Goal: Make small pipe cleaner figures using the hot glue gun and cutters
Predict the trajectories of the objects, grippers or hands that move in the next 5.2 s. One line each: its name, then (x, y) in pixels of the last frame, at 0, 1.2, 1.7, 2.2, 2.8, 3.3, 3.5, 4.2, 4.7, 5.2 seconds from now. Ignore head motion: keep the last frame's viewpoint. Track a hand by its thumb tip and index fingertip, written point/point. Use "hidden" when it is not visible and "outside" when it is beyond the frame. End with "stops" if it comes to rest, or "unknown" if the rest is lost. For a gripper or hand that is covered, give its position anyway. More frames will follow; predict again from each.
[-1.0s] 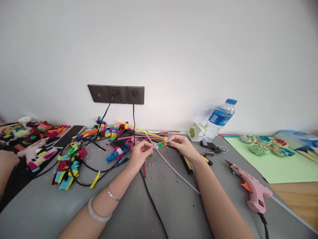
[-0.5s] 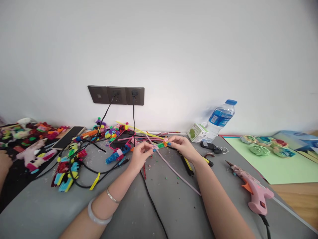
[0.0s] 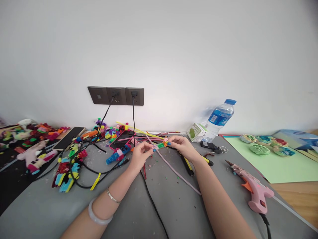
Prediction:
small pink, green and orange pipe cleaner figure: (160, 145) (160, 146) (161, 145) (161, 145) (161, 145) (166, 140) (166, 141) (165, 141) (163, 144) (160, 143)
left hand: (156, 150)/(152, 148) (156, 150)/(152, 148) (156, 150)/(152, 148) (156, 150)/(152, 148) (156, 150)/(153, 148) (125, 136)/(123, 128) (127, 140)/(125, 129) (130, 139)/(131, 127) (157, 155)/(157, 148) (151, 149)/(152, 146)
right hand: (167, 142)/(167, 144) (167, 142)/(167, 144) (167, 143)/(167, 144) (167, 142)/(167, 144) (165, 141)/(165, 137) (170, 136)/(171, 131) (170, 136)/(171, 131) (169, 136)/(170, 131) (167, 139)/(167, 133) (167, 138)/(165, 135)

